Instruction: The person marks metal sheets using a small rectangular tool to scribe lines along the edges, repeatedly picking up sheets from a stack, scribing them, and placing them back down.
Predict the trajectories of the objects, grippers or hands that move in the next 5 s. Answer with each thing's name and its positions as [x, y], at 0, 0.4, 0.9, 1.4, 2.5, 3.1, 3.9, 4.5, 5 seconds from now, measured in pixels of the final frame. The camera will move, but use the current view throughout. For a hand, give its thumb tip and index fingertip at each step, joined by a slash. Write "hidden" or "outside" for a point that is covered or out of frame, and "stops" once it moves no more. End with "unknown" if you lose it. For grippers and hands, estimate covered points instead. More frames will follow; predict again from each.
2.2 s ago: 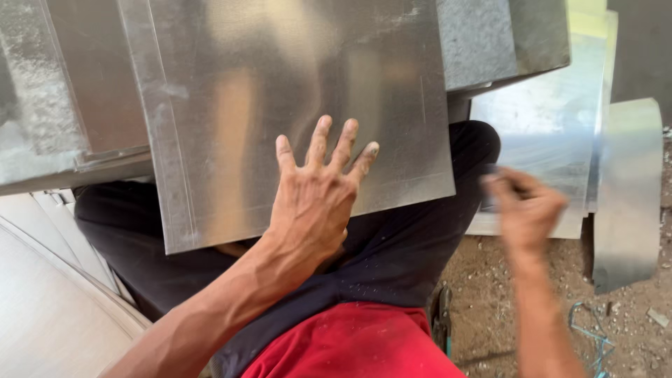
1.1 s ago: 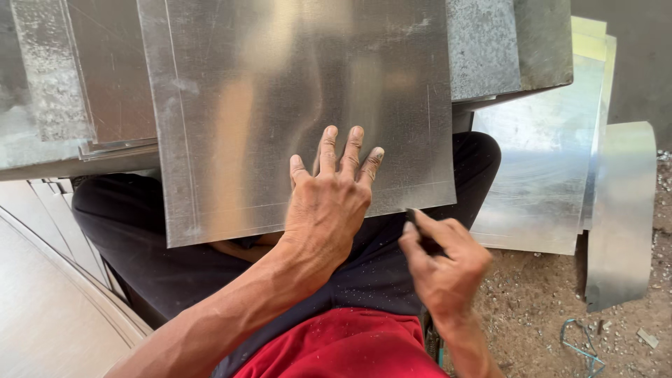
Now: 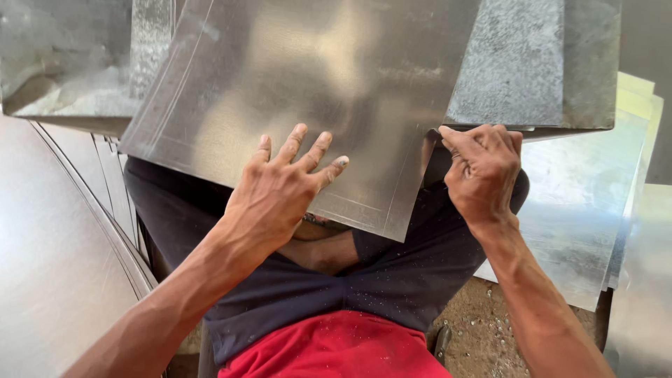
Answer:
plain shiny metal sheet: [315, 73] [301, 72] [171, 103] outside [38, 243] stops
metal sheet with white patches: [504, 58] [504, 58] [504, 58] [504, 58] [401, 10] [268, 84] [279, 69] [288, 87] [265, 70]
small dark rectangular scribing tool: [436, 138] [432, 241] [395, 231] [151, 258] [463, 227] [463, 156] [477, 195] [488, 228] [488, 226]
left hand: [302, 190]/[343, 158] [321, 227]/[359, 196] [208, 227]/[220, 235] [32, 366]/[33, 375] [339, 145]/[363, 104] [324, 225]/[388, 177] [362, 221]/[420, 152] [363, 210]/[422, 156] [337, 195]/[397, 154]
right hand: [447, 144]/[443, 137] [445, 248]/[433, 244] [362, 232]/[365, 232] [120, 280]/[139, 274] [459, 228]/[449, 215] [469, 169]/[471, 156] [474, 206]/[479, 197] [501, 247]/[492, 236] [477, 219]/[486, 212]

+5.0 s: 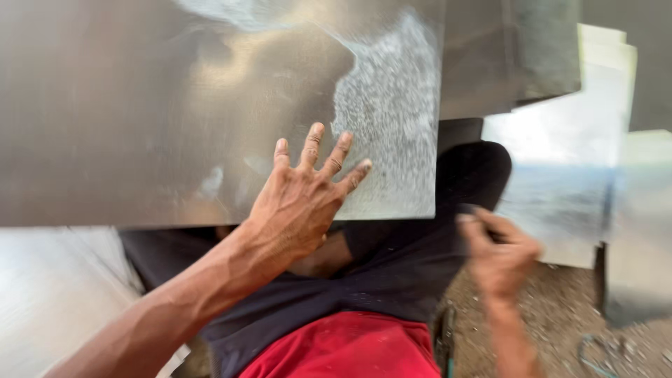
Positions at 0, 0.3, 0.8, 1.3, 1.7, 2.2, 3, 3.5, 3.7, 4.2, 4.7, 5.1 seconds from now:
metal sheet with white patches: [210, 94] [188, 77] [203, 96] [212, 72] [222, 95] [244, 92] [247, 99] [219, 91] [215, 95] [219, 116] [254, 114] [247, 115]
small dark rectangular scribing tool: [467, 213] [426, 144] [406, 148] [384, 152] [394, 167] [408, 186] [420, 199] [422, 182] [377, 143] [383, 181] [388, 217] [386, 216]
left hand: [312, 206]/[365, 155] [293, 200]/[344, 166] [266, 224]/[321, 196] [260, 226]/[300, 178] [256, 253]/[298, 196] [301, 218]/[334, 169] [304, 214]/[341, 162] [248, 212]/[312, 173] [249, 220]/[294, 183] [292, 248]/[308, 212] [199, 224]/[204, 222] [214, 220]/[223, 218]
right hand: [455, 208]/[464, 199] [431, 165]/[429, 156] [421, 248]/[421, 250] [393, 169]/[392, 154] [359, 275]/[341, 277] [398, 191]/[401, 180] [415, 203]/[420, 191] [433, 196]/[436, 185] [393, 153]/[388, 147] [379, 269]/[378, 263] [363, 219]/[369, 222] [362, 214]/[367, 221]

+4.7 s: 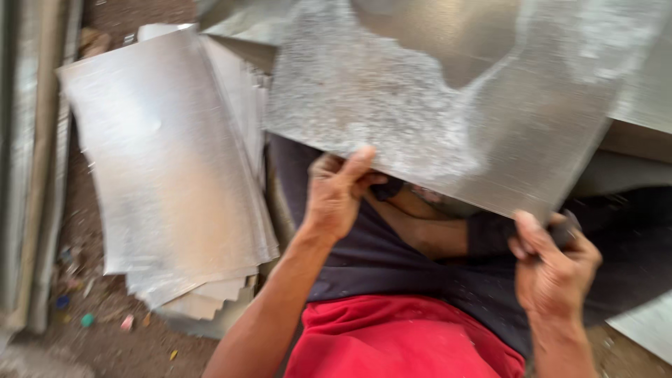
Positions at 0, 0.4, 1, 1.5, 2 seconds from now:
metal sheet with white patches: [462, 58] [442, 58] outside [477, 16] [524, 42]
small dark rectangular scribing tool: [562, 231] [552, 228] outside [616, 282] [568, 278]
left hand: [361, 151]/[365, 151] [371, 153]/[376, 155] [348, 134]/[355, 123] [437, 190]/[425, 173] [357, 105]/[335, 88]
right hand: [525, 220]/[531, 225] [520, 214]/[522, 223] outside [620, 255]/[603, 230] [532, 248]/[524, 242]

